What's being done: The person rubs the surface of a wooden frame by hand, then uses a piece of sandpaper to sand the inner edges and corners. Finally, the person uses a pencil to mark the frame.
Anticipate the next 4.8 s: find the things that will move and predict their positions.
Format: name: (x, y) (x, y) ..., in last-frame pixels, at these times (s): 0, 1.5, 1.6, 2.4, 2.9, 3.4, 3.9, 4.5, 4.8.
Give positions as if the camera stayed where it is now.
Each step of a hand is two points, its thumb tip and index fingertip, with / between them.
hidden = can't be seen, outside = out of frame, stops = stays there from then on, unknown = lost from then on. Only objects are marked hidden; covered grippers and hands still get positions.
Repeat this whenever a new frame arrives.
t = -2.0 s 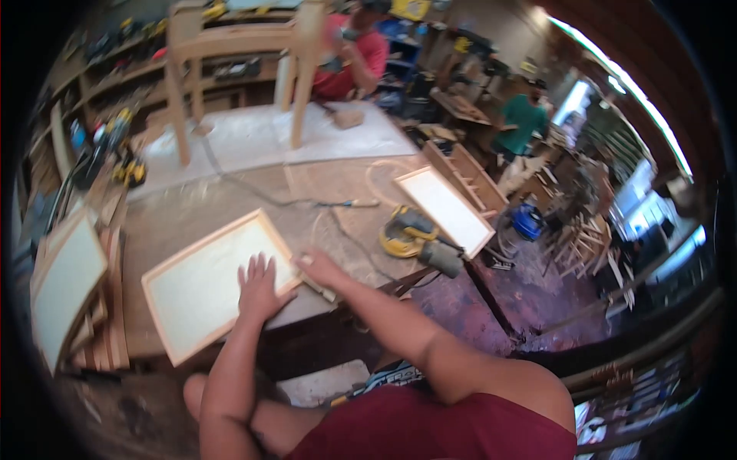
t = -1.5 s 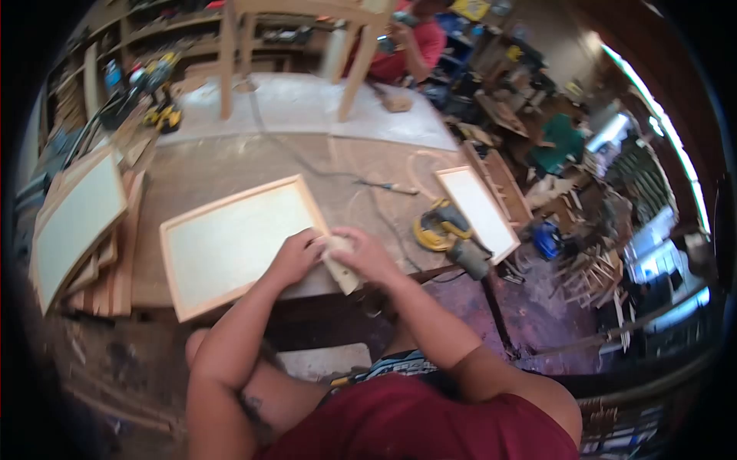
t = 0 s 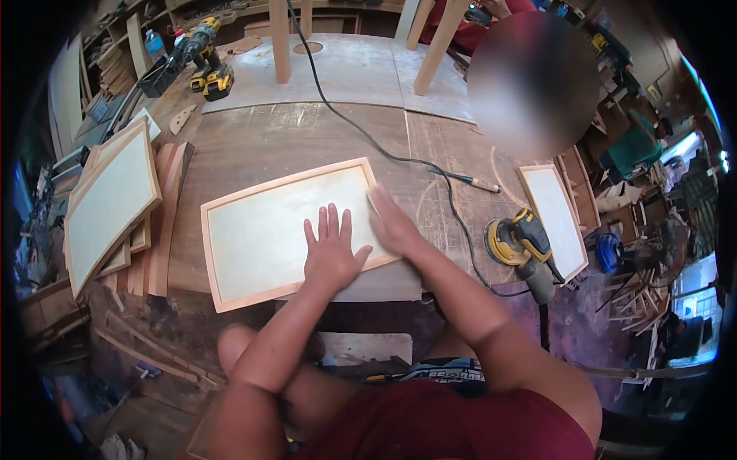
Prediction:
right hand: (371, 213)/(375, 186) (377, 238)/(386, 206) (365, 210)/(375, 181) (371, 224)/(383, 192) (373, 226)/(384, 194) unknown

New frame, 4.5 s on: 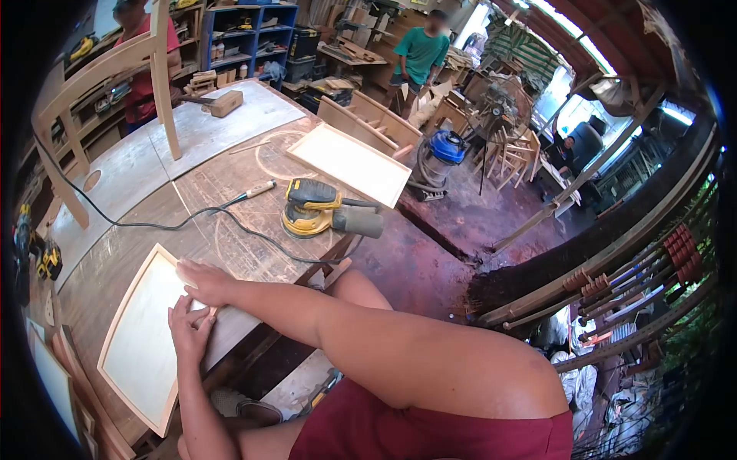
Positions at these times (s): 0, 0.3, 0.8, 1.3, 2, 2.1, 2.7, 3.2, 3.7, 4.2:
folded beige sandpaper disc: (188, 278) (187, 277) (186, 275) (186, 276) (186, 275) (186, 273) (187, 276) (188, 278) (200, 290) (159, 257)
left hand: (212, 320)/(206, 309) (212, 320)/(206, 309) (212, 319)/(203, 310) (208, 319)/(202, 312) (210, 319)/(199, 313) (210, 319)/(199, 311) (215, 310)/(174, 287) stops
right hand: (187, 287)/(181, 260) (186, 287)/(180, 259) (185, 286)/(179, 260) (186, 287)/(180, 260) (186, 286)/(181, 262) (186, 287)/(181, 263) (182, 283)/(176, 260) (190, 287)/(181, 266) (203, 298)/(192, 275) (159, 261)/(155, 241)

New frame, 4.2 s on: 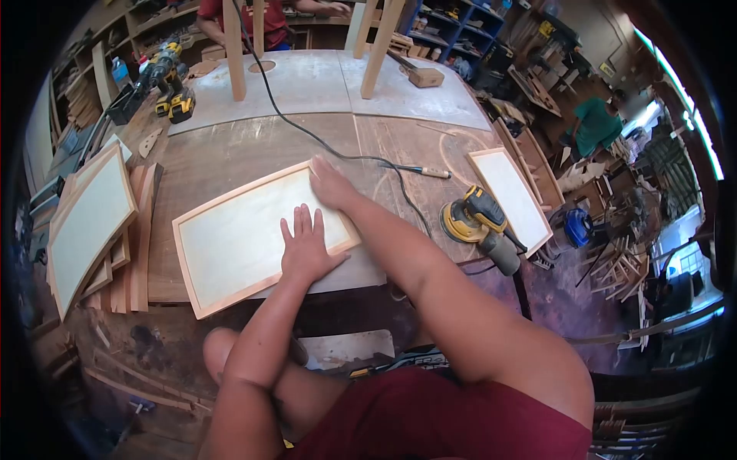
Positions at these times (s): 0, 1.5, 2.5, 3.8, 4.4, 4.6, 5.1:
folded beige sandpaper disc: (313, 171) (353, 244) stops
left hand: (345, 252)/(314, 208) (336, 252)/(330, 216) (340, 186)/(316, 172) (340, 200)/(323, 183) (355, 238)/(344, 225) (350, 241)/(341, 227) (324, 269)/(318, 251)
right hand: (312, 175)/(316, 155) (349, 253)/(356, 222) (352, 260)/(358, 225) stops

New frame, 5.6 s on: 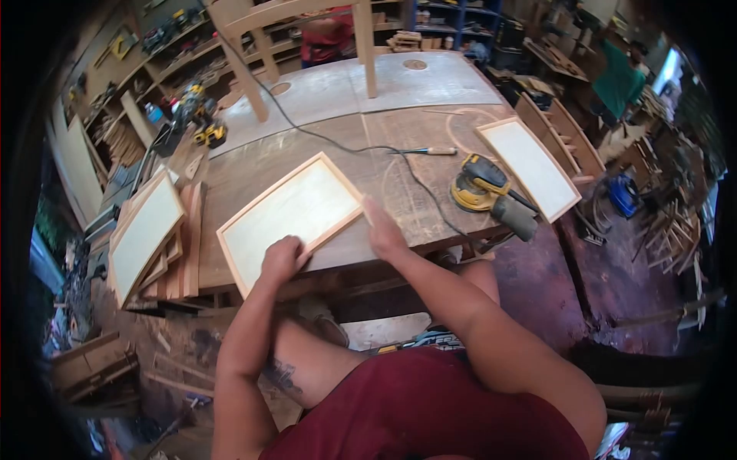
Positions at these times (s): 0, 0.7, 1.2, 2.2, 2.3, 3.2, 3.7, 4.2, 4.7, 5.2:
wooden frame with pale panel: (290, 219) (316, 230) (315, 231) (321, 235) (321, 233) (317, 230) (317, 228) (308, 222) stops
folded beige sandpaper disc: (367, 212) (364, 216) (332, 187) (322, 165) (318, 158) (319, 166) (337, 203) (365, 228) (357, 222) (346, 210)
left hand: (308, 251)/(298, 250) (304, 207)/(291, 191) (296, 220)/(279, 201) (295, 215)/(275, 201) (296, 213)/(276, 199) (296, 214)/(276, 200) (293, 213)/(274, 200) (286, 212)/(265, 203) unknown
right hand: (371, 226)/(366, 199) (372, 226)/(365, 200) (324, 199)/(335, 171) (311, 176)/(328, 151) (306, 167)/(322, 143) (308, 178)/(325, 152) (327, 218)/(340, 185) (360, 247)/(365, 211) (353, 241)/(356, 205) (339, 229)/(345, 195)

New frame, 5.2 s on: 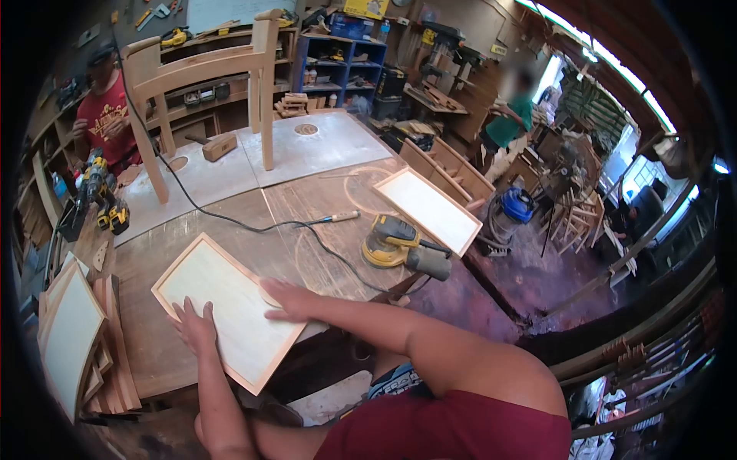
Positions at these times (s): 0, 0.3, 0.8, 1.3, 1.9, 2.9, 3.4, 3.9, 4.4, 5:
wooden frame with pale panel: (229, 312) (227, 311) (234, 310) (234, 312) (219, 307) (214, 296) stops
folded beige sandpaper disc: (268, 294) (272, 294) (231, 269) (227, 267) (270, 289) (244, 273) (237, 267) (210, 249) (273, 291) (232, 261)
left hand: (209, 306)/(186, 298) (206, 304)/(183, 297) (204, 301)/(179, 296) (206, 304)/(182, 298) (223, 314)/(195, 300) (276, 335)/(256, 304) (270, 333)/(264, 306) (270, 332)/(265, 306) (272, 331)/(268, 306) (280, 344)/(278, 317)
right hand: (267, 315)/(263, 278) (275, 313)/(268, 279) (228, 283)/(225, 251) (224, 283)/(222, 252) (266, 307)/(265, 273) (239, 283)/(240, 254) (235, 281)/(232, 252) (204, 259)/(207, 233) (273, 307)/(270, 276) (224, 274)/(227, 244)

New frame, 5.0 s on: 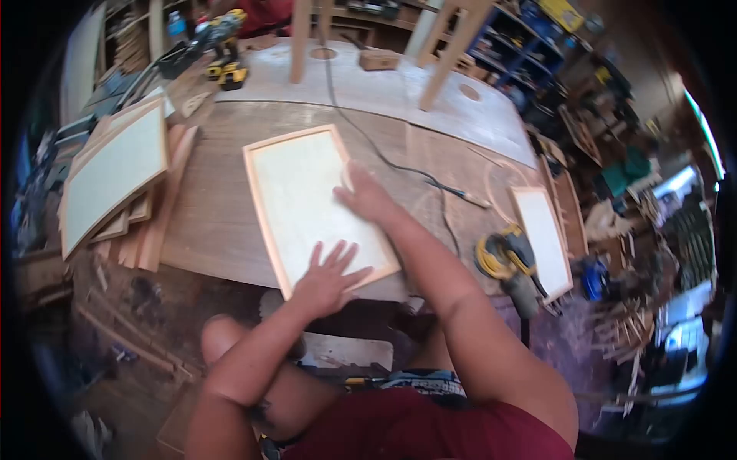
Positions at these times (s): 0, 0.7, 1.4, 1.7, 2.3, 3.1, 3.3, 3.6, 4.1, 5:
folded beige sandpaper disc: (348, 179) (342, 170) (416, 268) (408, 220) (393, 217) (404, 230) (402, 229) (394, 232) (384, 214) (370, 195)
left hand: (353, 293)/(369, 266) (356, 288)/(372, 262) (357, 289)/(367, 260) (363, 287)/(369, 256) (376, 246)/(374, 244) (376, 277)/(366, 232) (375, 280)/(367, 233) (375, 279)/(367, 233) (375, 278)/(366, 231) (374, 275)/(357, 229)
right hand: (333, 189)/(350, 160) (332, 177)/(348, 151) (416, 271)/(413, 260) (405, 220)/(403, 217) (380, 236)/(382, 232) (389, 251)/(400, 241) (389, 253)/(400, 244) (388, 251)/(403, 242) (379, 231)/(393, 224) (366, 203)/(379, 198)

